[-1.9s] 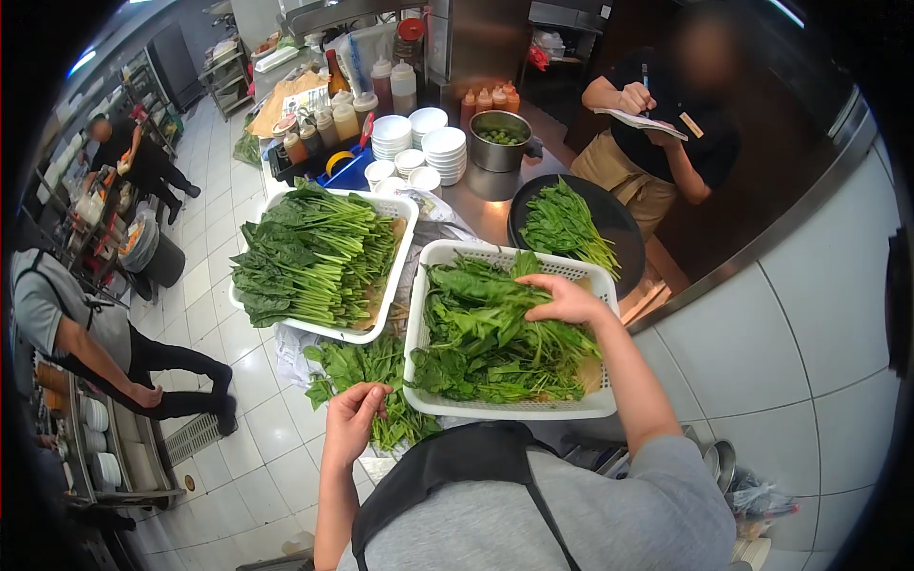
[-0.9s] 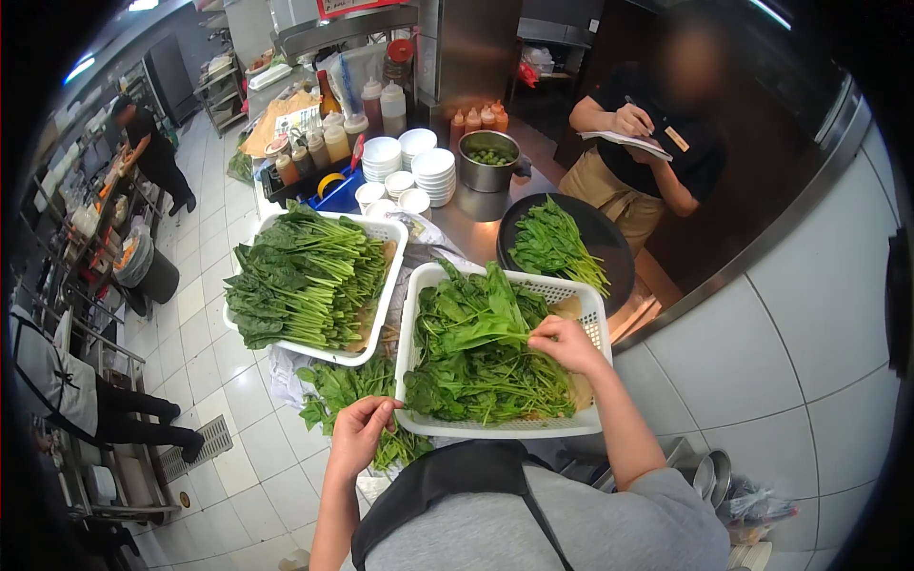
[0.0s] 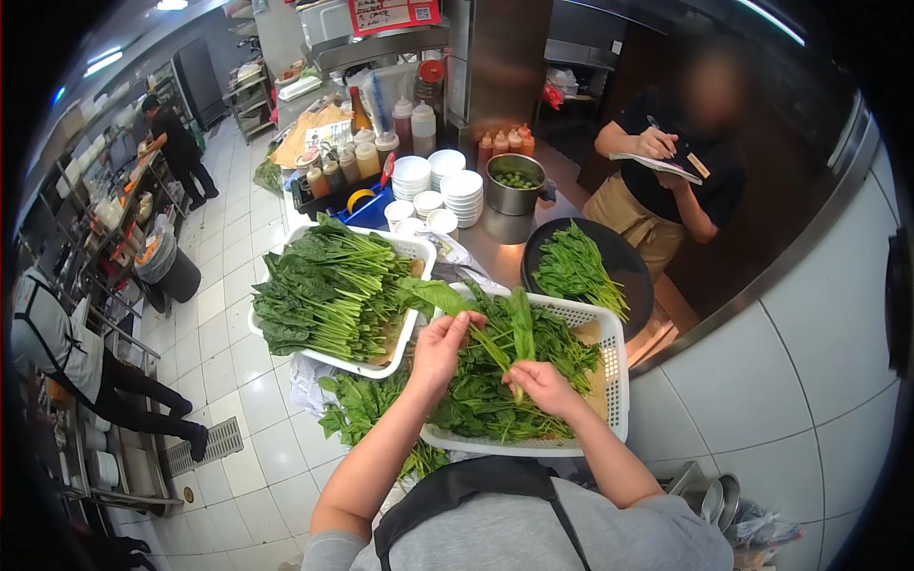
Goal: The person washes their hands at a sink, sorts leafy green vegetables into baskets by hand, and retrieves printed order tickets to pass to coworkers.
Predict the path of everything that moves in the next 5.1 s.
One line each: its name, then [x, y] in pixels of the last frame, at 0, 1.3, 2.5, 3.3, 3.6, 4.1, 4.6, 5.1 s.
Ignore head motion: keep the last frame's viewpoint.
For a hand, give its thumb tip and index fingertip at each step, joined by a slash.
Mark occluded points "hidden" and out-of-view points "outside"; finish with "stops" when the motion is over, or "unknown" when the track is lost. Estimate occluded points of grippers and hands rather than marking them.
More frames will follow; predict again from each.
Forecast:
leafy green stalk: [488, 340] [460, 317] [381, 314] [432, 330] [433, 322] [436, 306] [435, 298] [443, 311]
left hand: [467, 316]/[483, 321] [448, 302]/[457, 305] [404, 315]/[397, 311] [323, 312]/[321, 309] [404, 349]/[418, 347] [425, 357]/[435, 372] [396, 353]/[406, 368] [377, 357]/[386, 374]
right hand: [512, 371]/[508, 382] [478, 330]/[473, 340] [410, 336]/[410, 338] [448, 337]/[445, 351] [433, 331]/[424, 334] [434, 327]/[430, 332] [415, 343]/[408, 341] [432, 324]/[425, 327]

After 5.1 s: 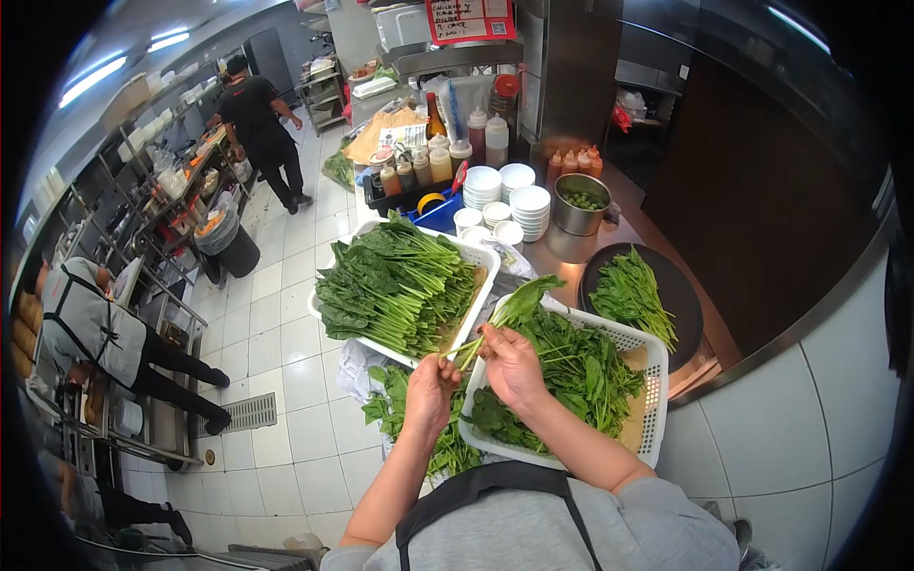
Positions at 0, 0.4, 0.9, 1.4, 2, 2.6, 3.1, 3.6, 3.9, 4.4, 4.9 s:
leafy green stalk: [503, 317] [501, 311] [510, 305] [643, 277] hidden hidden hidden hidden hidden hidden hidden
small leafy green sprig: hidden hidden hidden hidden hidden hidden [526, 409] [530, 335] [602, 272] [618, 296] [636, 282]
left hand: [433, 352]/[440, 369] [433, 356]/[441, 367] [442, 365]/[448, 372] [428, 400]/[429, 392] [453, 401]/[451, 378] [437, 406]/[437, 386] [444, 408]/[446, 387] [549, 379]/[548, 370] [546, 390]/[544, 399] [523, 387]/[523, 397] [516, 409]/[516, 413]
right hand: [491, 328]/[484, 329] [496, 321]/[489, 324] [515, 326]/[509, 335] [649, 286]/[652, 285] [560, 375]/[560, 353] [597, 401]/[584, 387] [533, 410]/[535, 404] [542, 355]/[531, 357] [608, 292]/[599, 293] [619, 315]/[624, 302] [631, 295]/[640, 282]

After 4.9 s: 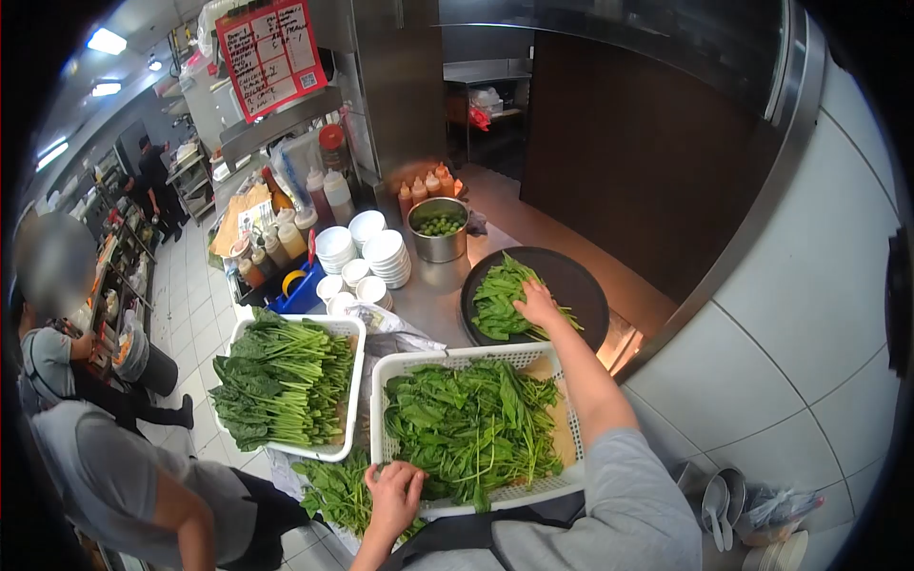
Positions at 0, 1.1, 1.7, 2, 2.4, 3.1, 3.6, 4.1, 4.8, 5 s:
leafy green stalk: hidden hidden [467, 450] [466, 455] [471, 444] [439, 429] [425, 416] [431, 416] [382, 430] [373, 416]
left hand: [420, 475]/[422, 478] [402, 453]/[406, 454] [394, 462]/[401, 463] [436, 470]/[438, 465] [458, 456]/[458, 446] [401, 425]/[427, 421] [403, 426]/[412, 419] [339, 419]/[354, 414] [360, 466]/[358, 442] [386, 430]/[397, 422]
right hand: [513, 307]/[519, 290] [466, 433]/[463, 386] [490, 453]/[497, 447] [504, 409]/[502, 409] [497, 407]/[480, 399] [439, 364]/[435, 371] [423, 367]/[419, 374] [450, 332]/[423, 365] [382, 380]/[377, 385] [373, 400]/[374, 400]

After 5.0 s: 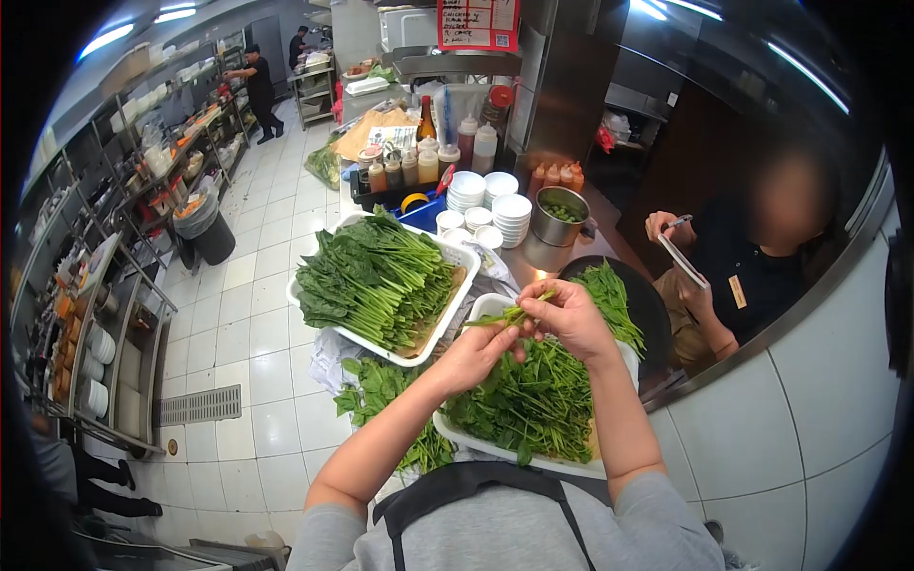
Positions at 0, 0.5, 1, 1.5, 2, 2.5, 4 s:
leafy green stalk: [511, 317] [505, 314] [377, 294] [377, 292] [313, 255] [327, 254] [337, 263]
left hand: [516, 333]/[519, 335] [505, 331]/[501, 351] [366, 250]/[391, 254] [336, 231]/[349, 229] [273, 217]/[284, 213] [279, 211]/[288, 209] [286, 229]/[306, 235]
right hand: [527, 299]/[523, 301] [532, 278]/[534, 274] [470, 357]/[469, 347] [420, 341]/[412, 344] [445, 339]/[442, 339] [380, 311]/[376, 320] [396, 288]/[385, 296]

